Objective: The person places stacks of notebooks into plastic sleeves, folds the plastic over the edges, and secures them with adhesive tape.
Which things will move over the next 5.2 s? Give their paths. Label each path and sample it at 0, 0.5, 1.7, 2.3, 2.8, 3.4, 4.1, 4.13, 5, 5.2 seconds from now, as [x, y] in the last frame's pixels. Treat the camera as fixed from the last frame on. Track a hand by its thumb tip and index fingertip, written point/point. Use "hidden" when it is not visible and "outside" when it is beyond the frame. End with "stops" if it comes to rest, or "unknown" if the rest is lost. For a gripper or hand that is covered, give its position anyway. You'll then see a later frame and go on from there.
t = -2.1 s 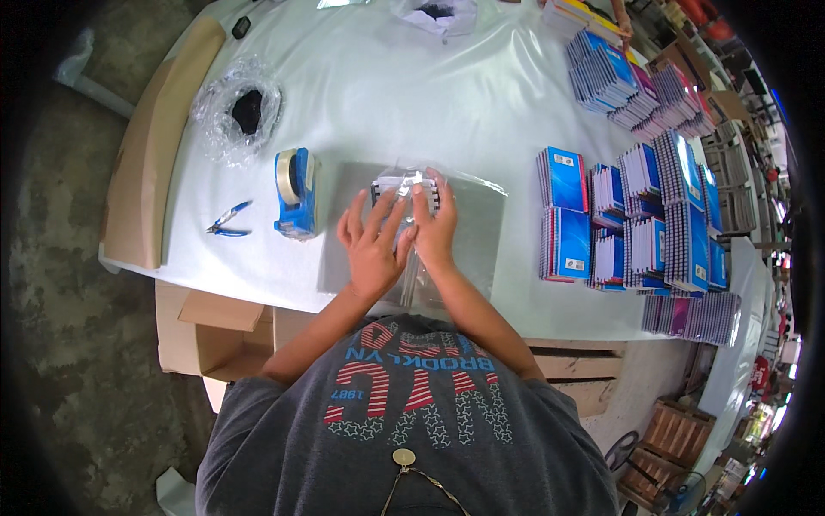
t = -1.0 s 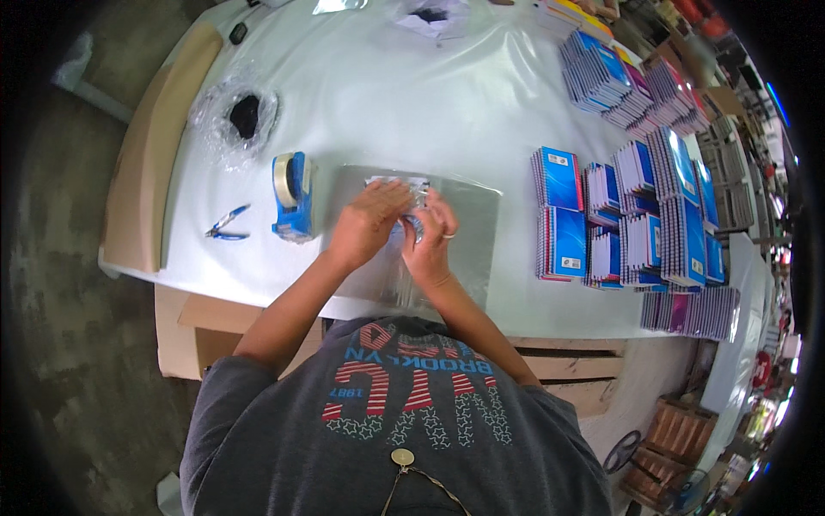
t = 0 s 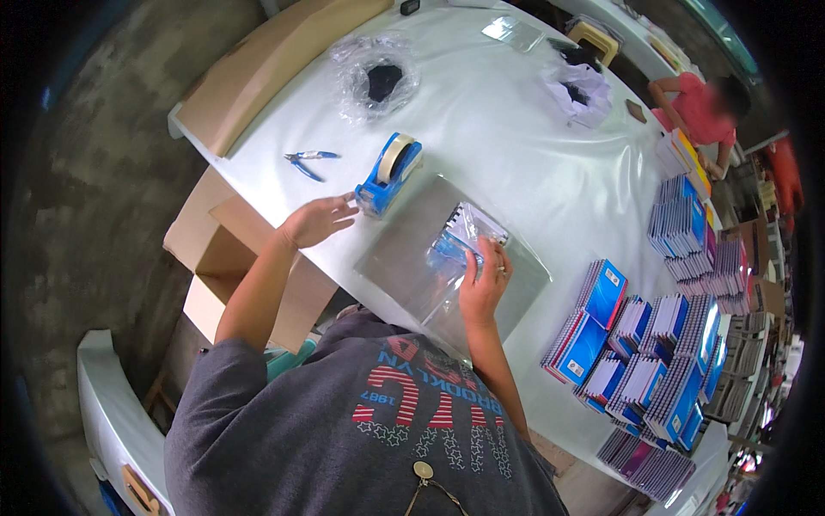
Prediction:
plastic-wrapped notebook bundle: [467, 240] [474, 240] [472, 261] [638, 487] [652, 461] [651, 455] [643, 463] stops
stack of blue spiral notebooks: [576, 348] [576, 348] [576, 348] [576, 348] [576, 348] [576, 348] [577, 346] [577, 345] [470, 313] [454, 301]
left hand: [341, 199]/[353, 201] [468, 225]/[467, 253] [427, 215]/[432, 201] [497, 281]/[499, 278] [512, 320]/[513, 314] [545, 323]/[547, 315] [562, 333]/[551, 312] [563, 334]/[551, 314] [442, 318]/[473, 282] [425, 299]/[458, 257]
right hand: [469, 252]/[483, 237] [467, 255]/[482, 239] [461, 272]/[498, 243] [621, 493]/[640, 495] [620, 465]/[641, 467] [617, 459]/[637, 466] [550, 369]/[567, 370] [550, 365]/[568, 368] [453, 334]/[494, 301] [439, 312]/[476, 291]

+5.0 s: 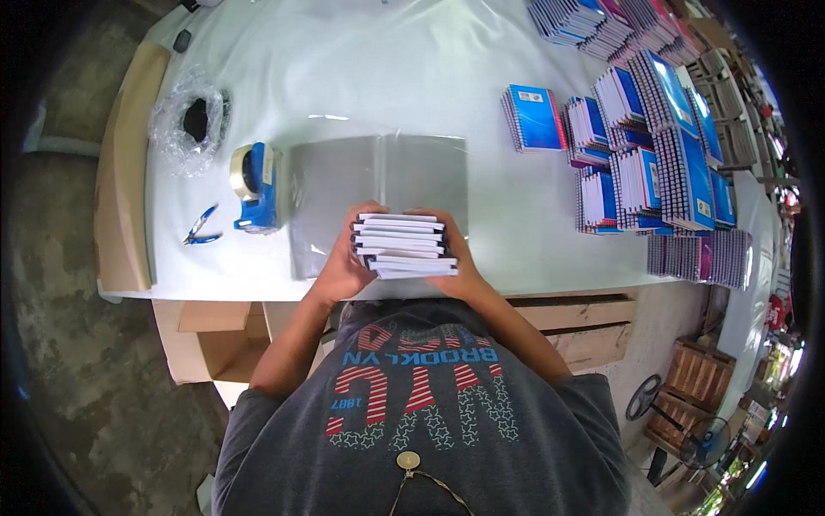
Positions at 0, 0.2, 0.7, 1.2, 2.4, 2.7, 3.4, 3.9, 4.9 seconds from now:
stack of blue spiral notebooks: [401, 244] [386, 241] [474, 219] [385, 231] [373, 197] stops
left hand: [388, 264]/[386, 212] [369, 255]/[363, 199] [403, 260]/[372, 216] [396, 264]/[364, 200] [374, 204]/[361, 210] [379, 207]/[350, 213] [330, 208]/[305, 192] [339, 214]/[305, 186] [360, 207]/[352, 213]
right hand: [407, 271]/[420, 212] [385, 258]/[401, 215] [459, 247]/[481, 209] [394, 256]/[404, 204] [385, 218]/[387, 200] [391, 228]/[403, 206] [444, 210]/[470, 183] [442, 209]/[463, 186] [397, 203]/[408, 211]

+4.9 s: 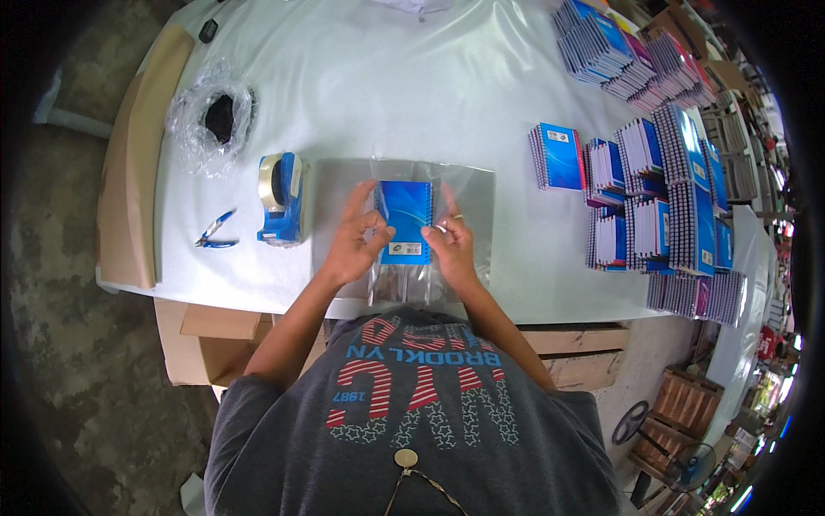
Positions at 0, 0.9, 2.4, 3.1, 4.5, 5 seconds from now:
left hand: [388, 231]/[379, 236] [402, 148]/[387, 125] [282, 238]/[268, 225] [244, 234]/[245, 236] [383, 223]/[344, 149] [372, 193]/[345, 177]
right hand: [424, 230]/[434, 239] [392, 236]/[404, 235] [403, 240]/[382, 231] [399, 239]/[391, 197] [393, 244]/[385, 178] [406, 211]/[440, 177]

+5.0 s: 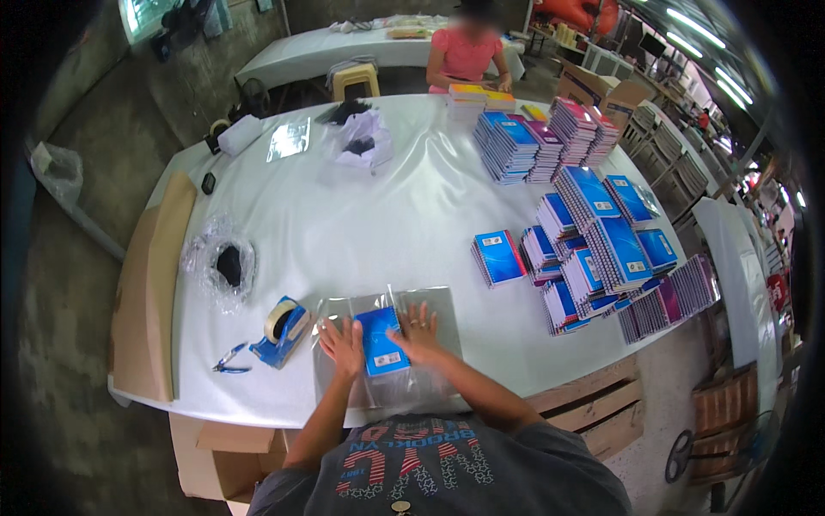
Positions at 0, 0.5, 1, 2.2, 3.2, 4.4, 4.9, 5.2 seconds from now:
stack of blue spiral notebooks: [383, 341] [374, 325] [372, 323] [367, 316] [368, 319] [363, 323] [387, 327] [388, 329]
clear plastic sleeve: [384, 346] [374, 327] [371, 319] [366, 314] [369, 322] [364, 325] [387, 327] [388, 329]
left hand: [354, 326]/[330, 317] [371, 336]/[345, 313] [393, 344]/[363, 310] [370, 334]/[375, 317] [280, 353]/[287, 360] [371, 346]/[369, 364] [375, 339]/[363, 312] [353, 327]/[345, 293]
right hand: [383, 336]/[405, 304] [379, 323]/[386, 298] [377, 329]/[391, 297] [382, 324]/[381, 303] [379, 326]/[371, 308] [376, 333]/[354, 304] [397, 344]/[395, 292] [437, 309]/[432, 265]

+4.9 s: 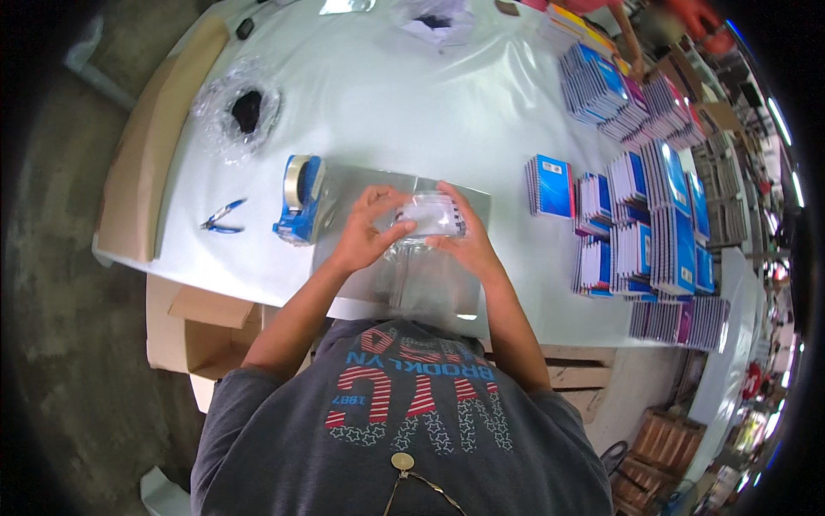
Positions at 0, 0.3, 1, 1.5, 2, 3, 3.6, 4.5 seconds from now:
blue tape dispenser: [300, 199] [300, 199] [300, 199] [300, 199] [300, 199] [306, 196] [330, 180] [324, 186]
left hand: [408, 226]/[405, 190] [394, 205]/[395, 162] [431, 245]/[426, 215] [415, 179]/[397, 138] [423, 210]/[429, 201] [288, 213]/[293, 219] [312, 196]/[324, 201] [380, 241]/[369, 236]
right hand: [431, 239]/[447, 182] [496, 219]/[503, 169] [444, 203]/[454, 184] [420, 246]/[423, 219] [418, 243]/[414, 221] [427, 229]/[439, 208] [425, 231]/[436, 209] [405, 228]/[399, 189]

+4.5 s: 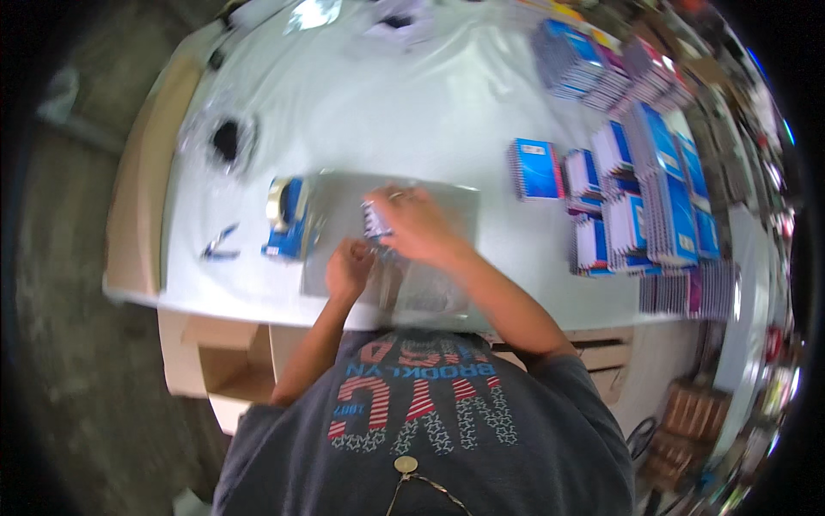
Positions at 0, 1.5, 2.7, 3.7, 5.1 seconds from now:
stack of blue spiral notebooks: [391, 219] [713, 289] stops
stack of blue spiral notebooks: [536, 170] [536, 170] [536, 170] [536, 170] [412, 263]
clear plastic sleeve: [391, 219] [713, 289] stops
left hand: [369, 252]/[358, 248] [527, 226]/[525, 195] [413, 512]/outside [371, 264]/[342, 235] [398, 285]/[392, 234]
right hand: [385, 237]/[372, 200] [678, 299]/[693, 291] [491, 405]/[506, 396] [444, 294]/[454, 260] [412, 290]/[426, 235]

